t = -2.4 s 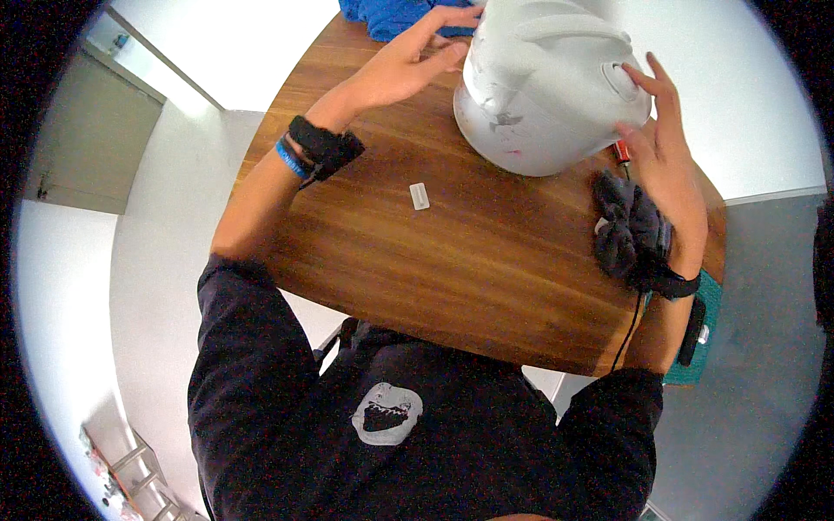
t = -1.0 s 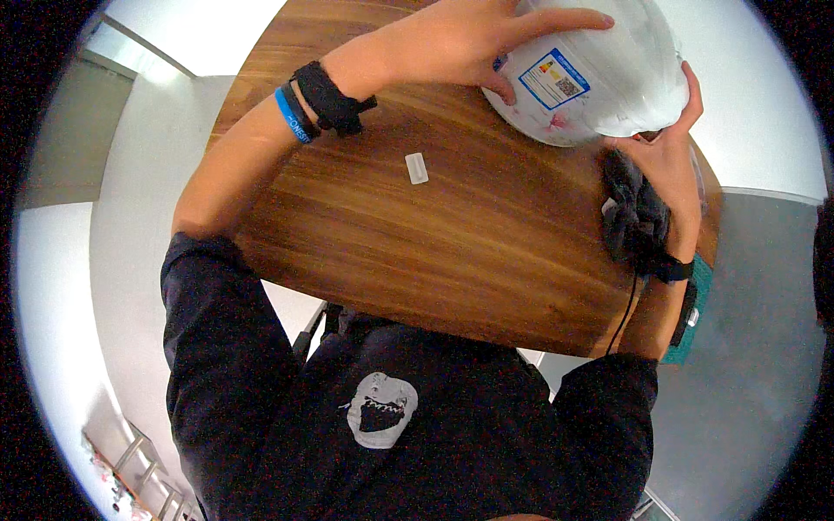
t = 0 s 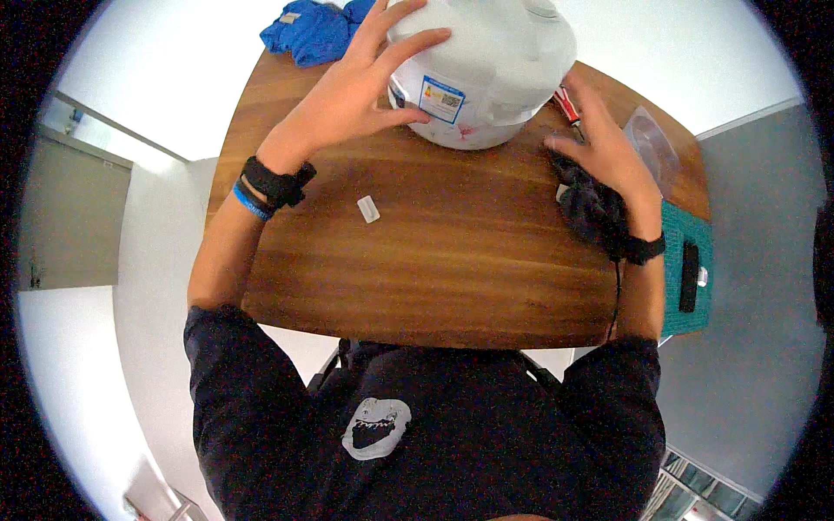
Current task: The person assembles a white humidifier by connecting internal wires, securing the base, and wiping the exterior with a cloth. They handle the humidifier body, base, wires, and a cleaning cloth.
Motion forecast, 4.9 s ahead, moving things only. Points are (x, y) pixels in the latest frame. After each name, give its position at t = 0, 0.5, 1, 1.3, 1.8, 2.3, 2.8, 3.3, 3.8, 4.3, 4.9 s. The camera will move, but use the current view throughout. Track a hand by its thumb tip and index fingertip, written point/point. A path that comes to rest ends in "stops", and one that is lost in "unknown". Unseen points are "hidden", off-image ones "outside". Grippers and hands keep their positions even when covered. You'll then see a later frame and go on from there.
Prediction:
white rice-cooker-shaped appliance: (480, 68) (483, 54) (489, 52) (484, 55) (470, 72) (465, 79) (425, 57) (437, 66) (444, 78) (442, 83) (440, 87)
dark gray cloth: (589, 206) (579, 183) (555, 143) (567, 69) (563, 124) (532, 134) (516, 133) (524, 82) (521, 112) (507, 123) (533, 70)
left hand: (422, 107)/(446, 30) (444, 41)/outside (487, 38)/outside (484, 42)/outside (412, 50)/(459, 17) (418, 67)/(449, 19) (371, 15)/outside (426, 66)/(435, 34) (407, 64)/(443, 44) (376, 64)/(442, 64) (391, 50)/(442, 51)
right hand: (551, 152)/(562, 78) (561, 164)/(556, 127) (534, 63)/(506, 57) (597, 9)/outside (535, 49)/(499, 43) (499, 75)/(473, 73) (509, 171)/(512, 130) (551, 47)/(538, 32) (532, 60)/(506, 51) (499, 67)/(477, 58) (511, 15)/(481, 4)

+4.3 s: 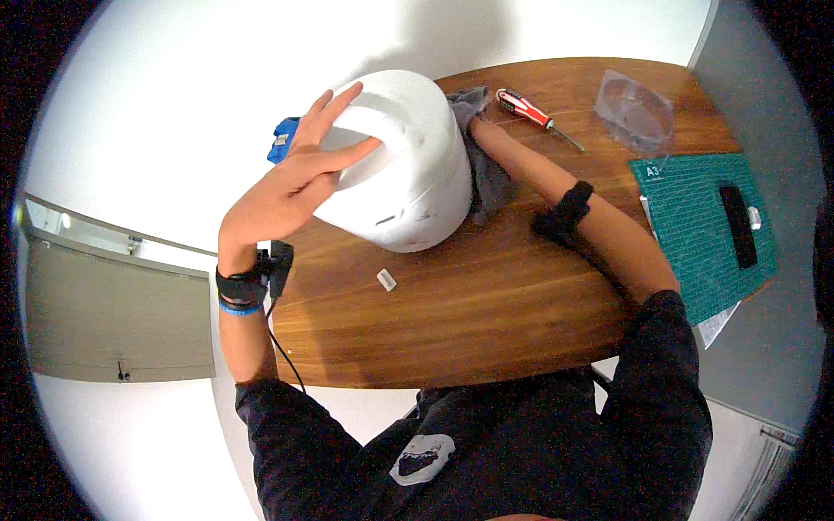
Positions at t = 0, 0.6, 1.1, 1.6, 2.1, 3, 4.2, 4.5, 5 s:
white rice-cooker-shaped appliance: (394, 159) (397, 161) (402, 158) (397, 157) (381, 164) (355, 164) stops
dark gray cloth: (482, 159) (461, 108) (432, 63) (499, 151) (499, 151) (487, 144) (492, 183) (508, 192) (516, 198)
round white vent cap: hidden hidden hidden (320, 147) (311, 119) (403, 210) (463, 172) (471, 184) (477, 184)
left hand: (330, 173)/(374, 151) (338, 157)/(373, 140) (341, 140)/(370, 127) (328, 153)/(341, 126) (305, 145)/(322, 109) (407, 235)/(412, 187) (459, 185)/(457, 158) (467, 198)/(467, 168) (470, 197)/(474, 162)
right hand: (452, 114)/(437, 112) (416, 74)/(400, 73) (418, 58)/(405, 63) (462, 83)/(461, 49) (395, 192)/(357, 135) (466, 122)/(456, 91) (495, 196)/(471, 163) (512, 207)/(485, 182) (489, 175)/(475, 157)

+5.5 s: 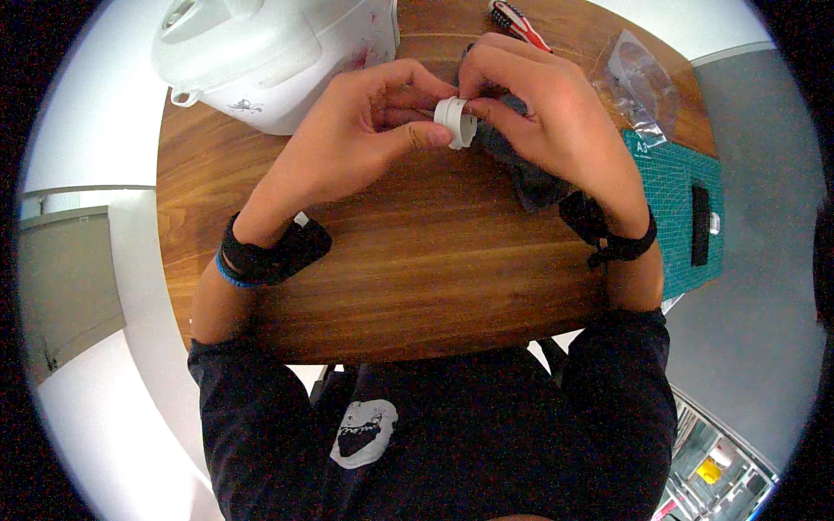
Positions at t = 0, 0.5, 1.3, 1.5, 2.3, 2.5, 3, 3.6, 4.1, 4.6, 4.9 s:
white rice-cooker-shaped appliance: (280, 57) (280, 57) (280, 57) (280, 57) (280, 57) (280, 57) (280, 57) (280, 57) (280, 57) (258, 45) (261, 43)
dark gray cloth: (524, 156) (517, 152) (481, 89) (481, 89) (491, 112) (469, 142) (504, 186) (507, 193) (495, 206) stops
round white vent cap: (455, 122) (449, 115) (449, 131) (443, 132) (432, 122) (424, 125) (426, 146) (429, 159) stops
left hand: (445, 134)/(452, 105) (445, 145)/(443, 93) (462, 158)/(461, 110) (461, 160)/(455, 109) (442, 143)/(432, 83) (440, 146)/(423, 75) (431, 168)/(429, 109) (187, 60)/(200, 37) (169, 46)/(193, 18) (181, 43)/(183, 39) (172, 52)/(189, 28)
right hand: (474, 104)/(479, 87) (471, 105)/(457, 81) (479, 148)/(456, 119) (467, 149)/(460, 126) (490, 133)/(474, 68) (475, 153)/(462, 97) (486, 167)/(478, 119) (484, 159)/(480, 119) (440, 109)/(413, 11) (311, 89)/(229, 33) (310, 85)/(234, 28)

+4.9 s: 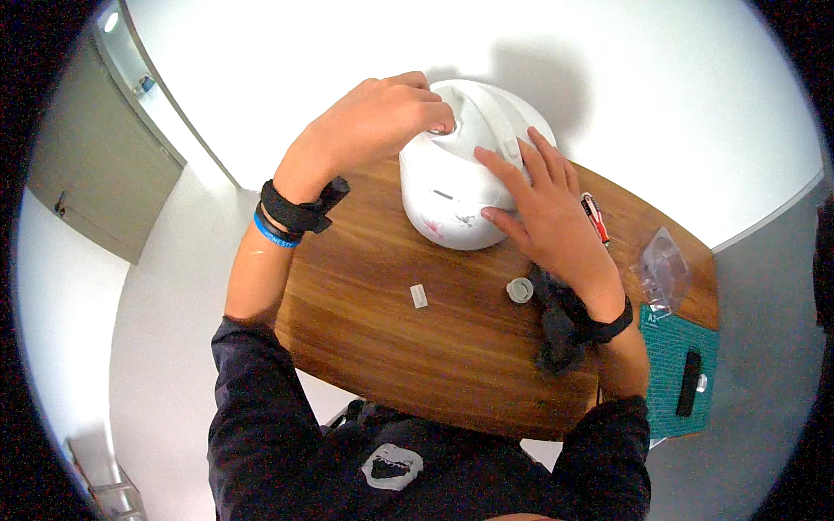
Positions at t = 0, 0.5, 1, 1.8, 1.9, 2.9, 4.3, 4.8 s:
white rice-cooker-shaped appliance: (469, 164) (470, 165) (475, 164) (486, 168) stops
dark gray cloth: (560, 320) (560, 320) (560, 320) (579, 298) (582, 296) (575, 280) stops
small white cylindrical valve insert: hidden (439, 126) (447, 127) (552, 253) (552, 250) (538, 243) (549, 256) (550, 256)
left hand: (427, 126)/(443, 120) (424, 123)/(441, 115) (448, 109)/(457, 109) (554, 239)/(557, 251) (553, 237)/(556, 249) (545, 249)/(539, 243) (549, 262)/(553, 251) (551, 267)/(550, 256)
right hand: (490, 211)/(479, 152) (487, 211)/(478, 152) (486, 216)/(482, 150) (570, 268)/(575, 242) (571, 266)/(576, 241) (571, 284)/(571, 252) (575, 268)/(583, 248) (571, 267)/(583, 242)

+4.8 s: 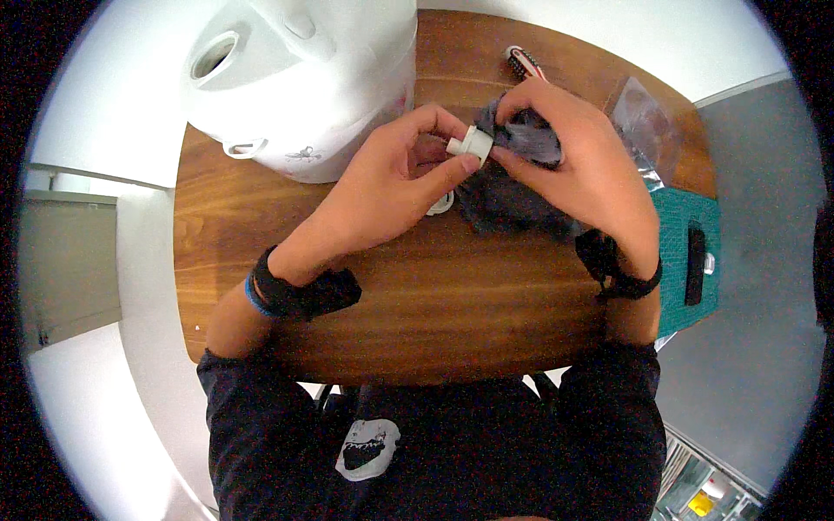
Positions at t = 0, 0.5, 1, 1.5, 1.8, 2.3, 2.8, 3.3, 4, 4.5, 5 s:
white rice-cooker-shaped appliance: (306, 81) (306, 81) (306, 81) (306, 81) (306, 81) (306, 81) (306, 81) (306, 81) (285, 80) (291, 81) (295, 88)
dark gray cloth: (513, 177) (515, 196) (512, 182) (517, 189) (506, 202) (497, 200) stops
small white cylindrical valve insert: (472, 146) (467, 155) (475, 170) (458, 153) (455, 156) (448, 166) (416, 175) (382, 131) (234, 47) (234, 44) (236, 63)
left hand: (472, 164)/(470, 146) (478, 177)/(464, 131) (481, 203)/(458, 150) (466, 183)/(450, 131) (460, 185)/(443, 139) (454, 196)/(433, 143) (416, 207)/(401, 150) (319, 140)/(300, 135) (225, 98)/(204, 40) (247, 123)/(209, 40) (259, 136)/(213, 48)
right hand: (505, 157)/(513, 116) (512, 169)/(504, 133) (503, 144)/(491, 110) (513, 168)/(503, 138) (487, 176)/(485, 154) (488, 171)/(488, 144) (480, 170)/(464, 124) (394, 167)/(357, 103) (236, 46)/(228, 35) (229, 48)/(227, 35) (249, 57)/(231, 53)

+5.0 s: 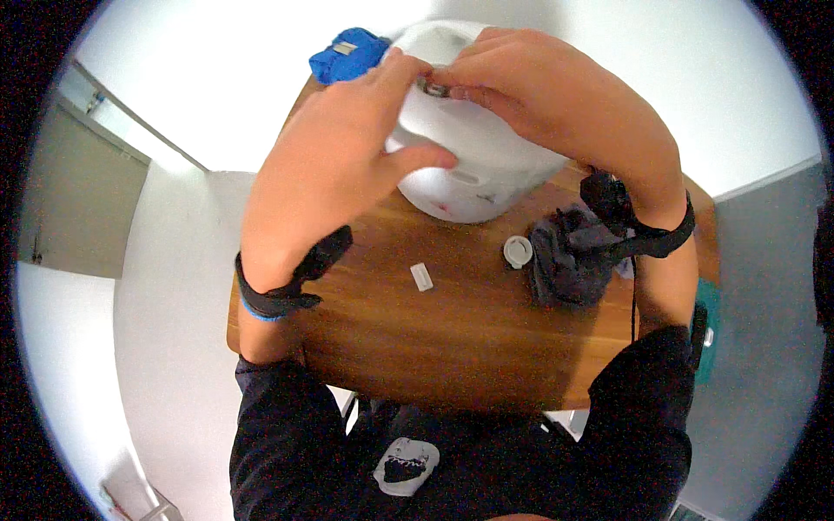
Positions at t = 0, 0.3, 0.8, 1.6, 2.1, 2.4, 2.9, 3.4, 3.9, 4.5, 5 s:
white rice-cooker-shaped appliance: (469, 133) (485, 134) (507, 135) (494, 144) (490, 148) (488, 146) (481, 150) (515, 150) (522, 156) (500, 178) (453, 153)
dark gray cloth: (573, 255) (573, 255) (573, 255) (573, 255) (573, 255) (573, 255) (573, 255) (573, 255) (555, 259) (575, 168) (575, 185)
round white vent cap: (517, 251) (517, 251) (508, 249) (546, 127) (494, 133) (492, 122) (481, 132) (498, 118) (498, 118) (498, 118) hidden
small white cylindrical valve insert: (437, 89) (468, 109) (468, 109) (468, 109) hidden hidden hidden hidden hidden hidden hidden
left hand: (439, 160)/(420, 63) (452, 163)/(434, 89) (492, 192)/(464, 109) (472, 191)/(459, 114) (470, 191)/(451, 121) (464, 188)/(445, 112) (461, 191)/(444, 115) (455, 185)/(448, 124) (570, 144)/(597, 103) (485, 238)/(501, 178) (405, 216)/(390, 209)
right hand: (461, 93)/(436, 78) (549, 168)/(543, 145) (518, 262)/(509, 243) (535, 161)/(536, 91) (531, 133)/(472, 108) (534, 126)/(473, 99) (517, 129)/(456, 107) (575, 168)/(588, 114) (543, 244)/(547, 193) (558, 156)/(571, 114) (509, 200)/(527, 125)

